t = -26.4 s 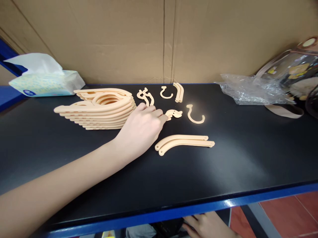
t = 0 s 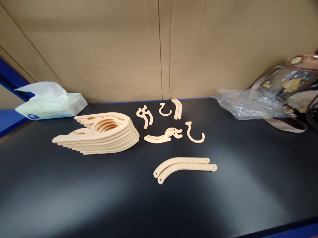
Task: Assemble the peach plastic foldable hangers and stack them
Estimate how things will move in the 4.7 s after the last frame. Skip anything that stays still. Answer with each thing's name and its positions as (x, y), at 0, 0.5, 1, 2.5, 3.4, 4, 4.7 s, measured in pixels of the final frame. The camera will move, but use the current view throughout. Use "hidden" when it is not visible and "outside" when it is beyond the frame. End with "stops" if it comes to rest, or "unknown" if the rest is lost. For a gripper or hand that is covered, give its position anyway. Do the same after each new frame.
peach plastic hanger hook: (192, 138) (192, 138) (192, 138) (192, 138) (194, 136) (200, 121) (188, 125)
long peach plastic hanger arm: (186, 167) (186, 167) (186, 167) (186, 167) (192, 169) (173, 153) (159, 147)

